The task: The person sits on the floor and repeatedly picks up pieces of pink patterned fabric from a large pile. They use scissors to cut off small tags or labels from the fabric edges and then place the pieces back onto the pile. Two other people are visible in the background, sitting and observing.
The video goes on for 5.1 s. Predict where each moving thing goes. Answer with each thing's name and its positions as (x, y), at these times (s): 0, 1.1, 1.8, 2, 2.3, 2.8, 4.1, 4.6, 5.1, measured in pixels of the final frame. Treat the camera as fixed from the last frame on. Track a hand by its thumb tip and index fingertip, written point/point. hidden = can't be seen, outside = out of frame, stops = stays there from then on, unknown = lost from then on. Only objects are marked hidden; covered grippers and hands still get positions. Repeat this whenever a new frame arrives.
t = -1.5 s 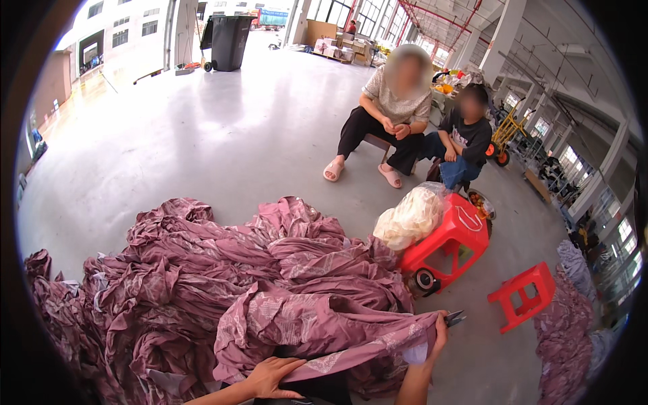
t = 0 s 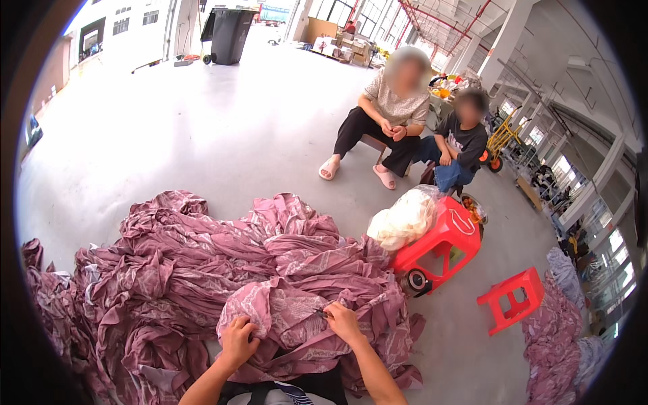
small black thread scissors: (327, 313) (397, 321) (337, 326) (314, 326) (282, 322) (316, 290) (312, 327) (327, 326) (332, 319)
pink patterned fabric piece: (299, 324) (306, 322) (304, 322) (294, 317) (307, 322) (315, 322) (334, 323) (335, 326) (340, 324)
left hand: (256, 341)/(255, 329) (239, 302)/(229, 287) (256, 309)/(251, 304) (249, 294)/(250, 301) (257, 298)/(262, 305) (278, 325)/(274, 315) (294, 340)/(293, 331) (286, 348)/(280, 341) (296, 335)/(289, 338)
right hand: (327, 317)/(326, 312) (391, 320)/(391, 320) (350, 321)/(350, 315) (303, 325)/(303, 318) (273, 320)/(278, 311) (300, 296)/(304, 295) (300, 324)/(294, 313) (307, 328)/(310, 323) (313, 318)/(316, 318)

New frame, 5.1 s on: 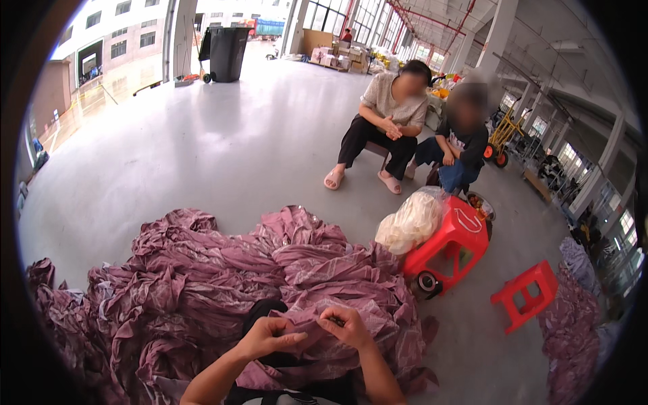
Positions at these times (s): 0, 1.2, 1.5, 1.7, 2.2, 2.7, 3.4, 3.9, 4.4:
small black thread scissors: (336, 321) (314, 322) (315, 324) (315, 324) (320, 325) (338, 313) (336, 319) (328, 345) (316, 336)
pink patterned fabric piece: (344, 326) (329, 323) (328, 325) (329, 325) (328, 324) (328, 325) (325, 326) (326, 322) (350, 327)
left hand: (301, 338)/(294, 342) (305, 333)/(307, 326) (306, 335)/(309, 327) (308, 335)/(309, 328) (306, 334)/(307, 328) (308, 339)/(309, 331) (293, 331)/(293, 323) (293, 323)/(281, 321) (299, 330)/(290, 326)
right hand: (318, 321)/(321, 321) (312, 330)/(320, 317) (314, 331)/(323, 319) (314, 332)/(322, 320) (316, 332)/(324, 320) (320, 324)/(328, 311) (325, 326)/(325, 319) (319, 336)/(320, 329) (312, 334)/(304, 327)

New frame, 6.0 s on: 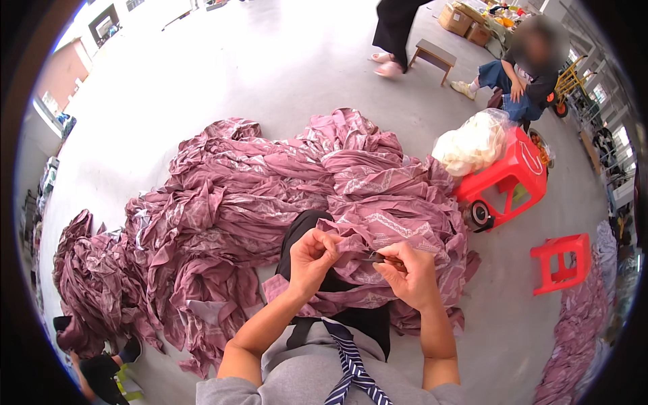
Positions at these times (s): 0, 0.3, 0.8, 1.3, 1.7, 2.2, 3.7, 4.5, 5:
pink patterned fabric piece: (383, 246) (383, 247) (384, 247) (383, 247) (383, 247) (386, 247) (386, 249) (438, 215) (401, 247)
left hand: (338, 245)/(330, 248) (339, 249)/(331, 252) (340, 251)/(333, 253) (340, 251)/(334, 252) (342, 254)/(334, 255) (346, 256)/(334, 254) (342, 263)/(338, 268) (328, 247)/(324, 233) (304, 281)/(292, 256)
right hand: (377, 262)/(386, 252) (373, 262)/(385, 253) (370, 264)/(384, 254) (369, 266)/(383, 253) (369, 267)/(380, 255) (366, 267)/(379, 253) (368, 264)/(380, 254) (512, 209)/(506, 214) (382, 256)/(383, 246)

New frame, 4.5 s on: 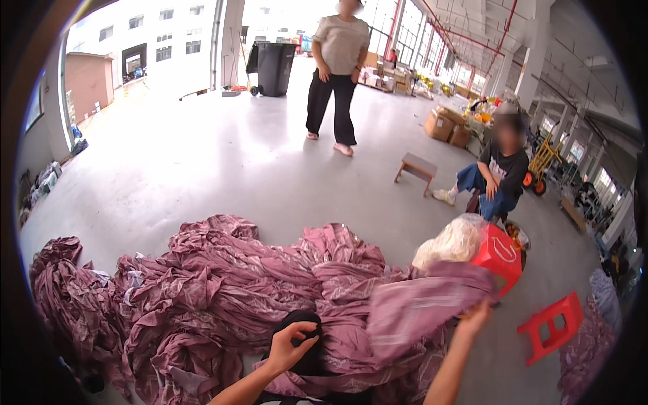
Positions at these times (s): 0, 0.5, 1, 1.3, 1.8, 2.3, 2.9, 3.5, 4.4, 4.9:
small black thread scissors: hidden hidden hidden hidden (345, 343) (312, 344) (316, 343) (322, 345) (333, 344) (337, 342)
pink patterned fabric piece: (410, 314) (378, 343) (366, 354) (360, 346) (349, 346) (347, 347) (349, 346) (354, 345) (372, 345) (373, 343)
left hand: (313, 339)/(310, 328) (288, 369)/(278, 347) (265, 360)/(263, 361) (270, 323)/(269, 324) (269, 314)/(268, 313) (300, 379)/(300, 374) (289, 330)/(286, 327) (309, 336)/(309, 329) (313, 345)/(314, 337) (317, 342)/(321, 337)
right hand: (477, 297)/(472, 302) (361, 350)/(361, 342) (330, 379)/(332, 373) (348, 363)/(352, 358) (337, 343)/(339, 338) (302, 341)/(306, 342) (306, 340)/(308, 342) (315, 345)/(315, 345) (318, 344)/(324, 345) (323, 341)/(325, 339)

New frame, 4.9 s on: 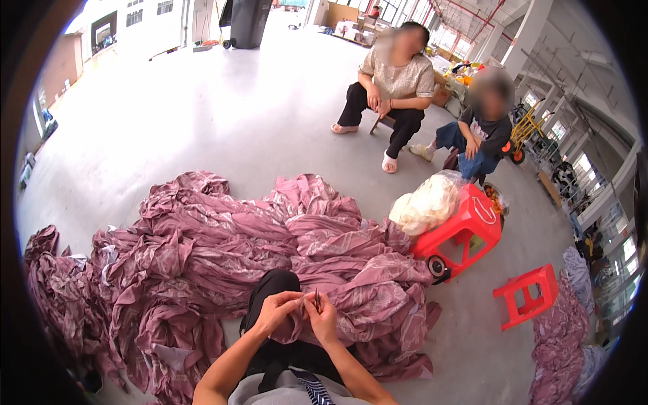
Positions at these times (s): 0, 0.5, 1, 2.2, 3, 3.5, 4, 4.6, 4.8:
small black thread scissors: (318, 302) (315, 305) (312, 303) (312, 301) (346, 291) (345, 292) (331, 301) (324, 304) (323, 305)
pink patterned fabric piece: (356, 302) (362, 305) (364, 304) (349, 302) (344, 308) (347, 305) (348, 302) stops
left hand: (297, 303)/(301, 297) (290, 304)/(297, 295) (289, 296)/(290, 289) (301, 299)/(297, 294) (292, 302)/(301, 302) (302, 304)/(310, 305) (297, 291)/(306, 294) (300, 294)/(309, 298) (301, 295)/(309, 299)
right hand: (303, 301)/(306, 299) (303, 301)/(306, 295) (302, 304)/(308, 296) (312, 307)/(321, 300) (334, 293)/(335, 299) (334, 293)/(335, 298) (328, 306)/(337, 300) (322, 309)/(331, 301) (321, 311)/(331, 301)

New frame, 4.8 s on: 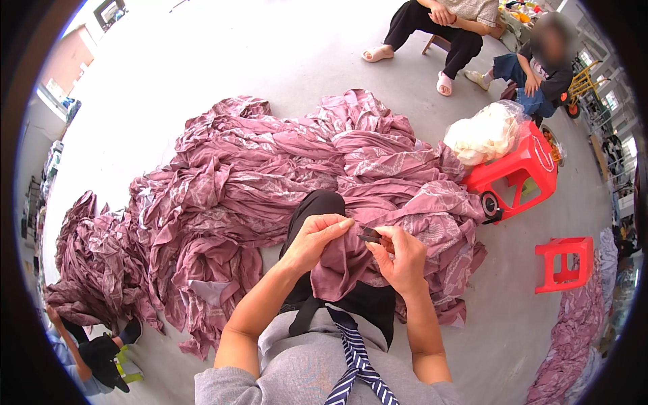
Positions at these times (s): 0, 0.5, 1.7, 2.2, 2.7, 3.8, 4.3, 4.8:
small black thread scissors: (371, 236) (383, 233) (383, 249) (392, 179) hidden hidden hidden hidden
pink patterned fabric piece: (405, 235) (401, 233) (413, 226) (413, 203) (417, 217) (416, 282) (416, 282) hidden
pink patterned fabric piece: hidden hidden hidden hidden (228, 198) (288, 213) (377, 216) (359, 271)
left hand: (345, 223)/(355, 227) (347, 222)/(356, 227) (310, 218)/(318, 220) (285, 251)/(290, 249) (239, 200)/(226, 185) (326, 245)/(297, 202) (219, 172)/(230, 174) (195, 189)/(205, 183)
right hand: (367, 243)/(380, 232) (376, 242)/(390, 229) (387, 250)/(392, 221) (399, 183)/(400, 177) (427, 257)/(433, 253) (430, 197)/(418, 190) (556, 246)/(560, 237) (536, 226)/(533, 219)

